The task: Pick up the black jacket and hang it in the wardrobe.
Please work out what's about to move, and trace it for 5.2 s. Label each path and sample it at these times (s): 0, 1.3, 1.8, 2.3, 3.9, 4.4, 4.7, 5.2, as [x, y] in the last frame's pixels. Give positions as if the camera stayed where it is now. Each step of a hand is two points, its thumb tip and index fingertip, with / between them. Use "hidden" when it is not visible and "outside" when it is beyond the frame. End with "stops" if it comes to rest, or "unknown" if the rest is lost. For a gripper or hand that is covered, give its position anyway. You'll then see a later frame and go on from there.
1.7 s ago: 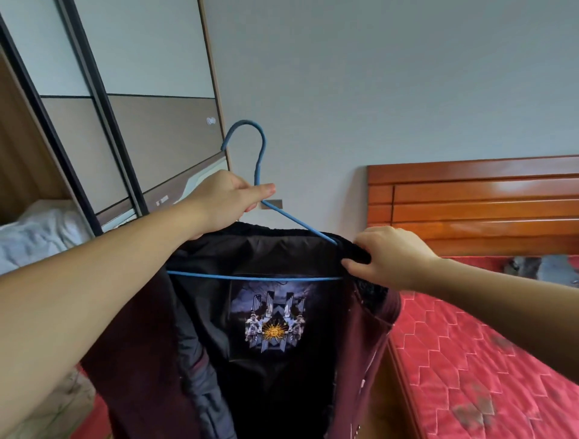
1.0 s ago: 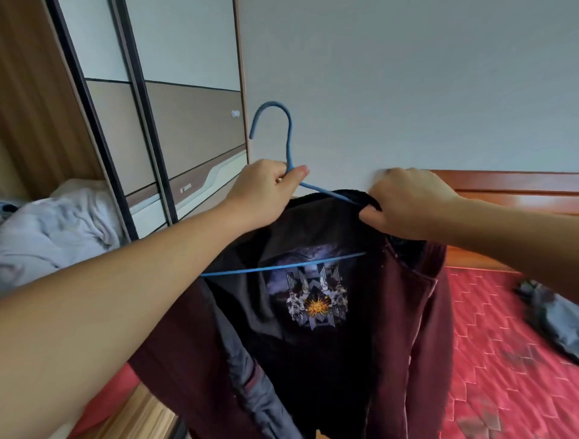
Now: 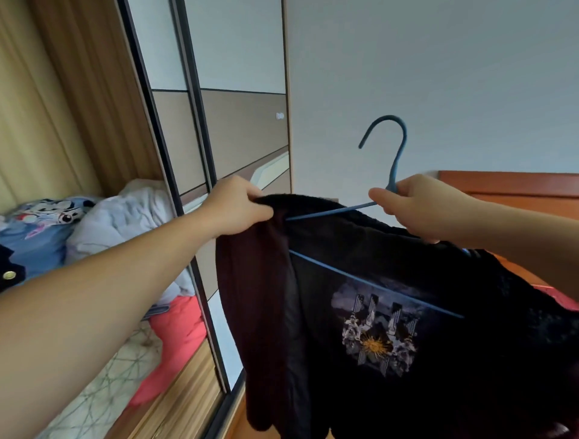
maroon jacket with black lining: [371, 326] [300, 251] [325, 234] [300, 192] outside outside outside outside
blue clothes hanger: [385, 201] [247, 91] [260, 87] [229, 18] outside outside outside outside
left hand: [270, 212]/[267, 214] [290, 133]/[295, 131] [287, 115]/[290, 113] [178, 102]/[177, 120] unknown
right hand: [367, 190]/[386, 217] [217, 74]/[232, 98] [308, 159]/[318, 165] [284, 51]/[309, 72] outside outside outside outside

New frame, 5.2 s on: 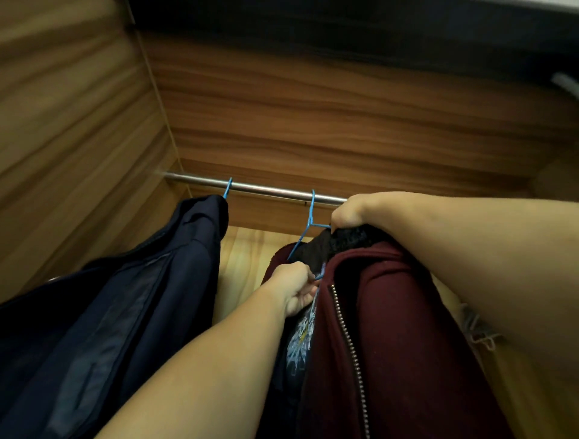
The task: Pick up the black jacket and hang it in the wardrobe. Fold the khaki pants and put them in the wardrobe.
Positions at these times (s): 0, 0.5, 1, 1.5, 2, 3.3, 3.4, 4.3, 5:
maroon jacket with black lining: [366, 344] [379, 387] [389, 404] outside hidden hidden hidden hidden hidden
left hand: [312, 277]/[315, 269] [316, 280]/[312, 284] [321, 241]/[331, 251] [377, 309]/[337, 264] unknown
right hand: [335, 227]/[338, 223] [328, 235]/[346, 238] [343, 212]/[355, 215] [390, 276]/[436, 253] unknown

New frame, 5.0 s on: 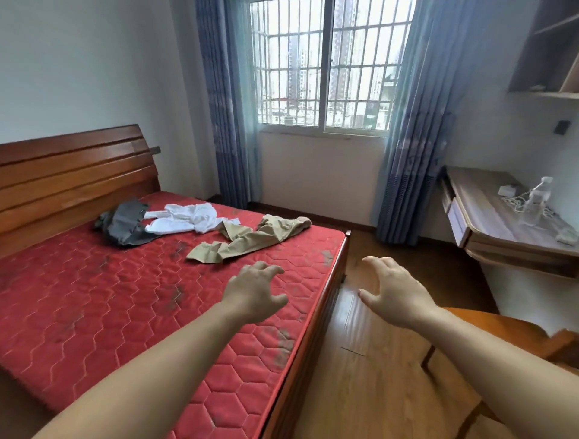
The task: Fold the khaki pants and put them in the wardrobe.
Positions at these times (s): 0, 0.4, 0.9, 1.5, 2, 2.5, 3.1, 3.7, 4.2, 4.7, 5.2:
khaki pants: [253, 239] [253, 239] [253, 239] [253, 239] [253, 239] [264, 243] [271, 237] [283, 234] [280, 227] [277, 234] [294, 232]
left hand: [288, 294]/[285, 267] [338, 225]/[330, 212] [343, 192]/[332, 186] [308, 189]/[302, 186] [297, 205]/[289, 204] [299, 224]/[292, 224] [299, 213]/[285, 225] [288, 195]/[279, 191] [279, 170]/[273, 166] [274, 190]/[273, 189] [304, 205]/[300, 207]
right hand: [356, 289]/[364, 256] [383, 222]/[385, 204] [372, 187]/[369, 178] [326, 181]/[321, 176] [310, 202]/[307, 201] [305, 222]/[306, 220] [307, 220]/[300, 224] [315, 221]/[311, 217] [304, 223]/[312, 230] [306, 202]/[305, 204] [323, 179]/[321, 179]

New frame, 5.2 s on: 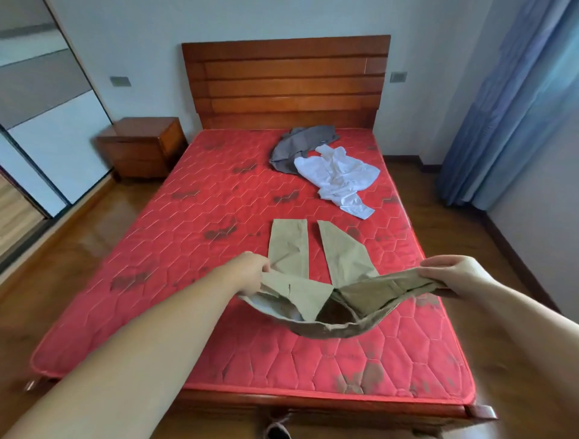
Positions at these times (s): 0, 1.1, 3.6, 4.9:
khaki pants: [330, 294] [319, 324] [318, 109] [297, 273]
left hand: [247, 276]/[268, 272] [235, 272]/[243, 282] [215, 33]/[227, 18] [287, 217]/[298, 213]
right hand: [416, 273]/[417, 269] [389, 288]/[387, 294] [390, 9]/outside [322, 235]/[304, 226]

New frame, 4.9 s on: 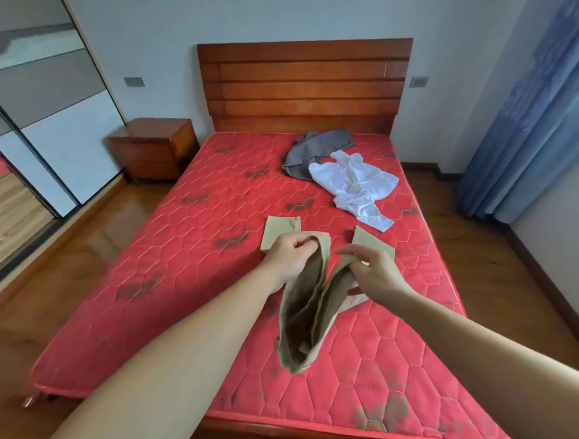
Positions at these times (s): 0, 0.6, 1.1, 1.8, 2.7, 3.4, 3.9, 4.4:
khaki pants: [317, 294] [333, 243] [323, 142] [395, 80] [360, 158] [366, 213] [363, 226] [358, 314]
left hand: [315, 240]/[328, 235] [305, 214]/[312, 194] [309, 34]/[300, 36] outside [294, 55]/[311, 80] [317, 142]/[331, 158] [329, 209]/[336, 197] [330, 296]/[325, 300]
right hand: [356, 263]/[335, 252] [352, 190]/[340, 182] [383, 17]/[376, 24] outside [417, 71]/[400, 83] [418, 146]/[404, 158] [411, 184]/[403, 181] [400, 312]/[400, 310]

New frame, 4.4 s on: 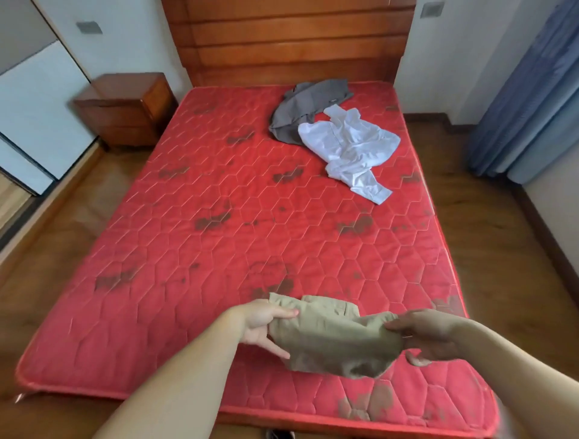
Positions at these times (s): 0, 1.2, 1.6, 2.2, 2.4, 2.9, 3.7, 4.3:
khaki pants: [335, 337] [325, 306] [323, 345] [325, 325] [324, 319] [325, 293] [323, 312] [322, 316]
left hand: [302, 318]/[299, 316] [298, 341]/[298, 348] [291, 388]/[291, 390] [304, 280]/[302, 281] [301, 270]/[299, 276] [294, 247]/[294, 254] [317, 331]/[314, 312] [304, 390]/[304, 358]
right hand: [384, 334]/[384, 331] [361, 359]/[358, 364] [350, 396]/[352, 401] [354, 285]/[359, 292] [355, 275]/[359, 283] [356, 249]/[358, 255] [328, 323]/[332, 306] [356, 399]/[347, 371]

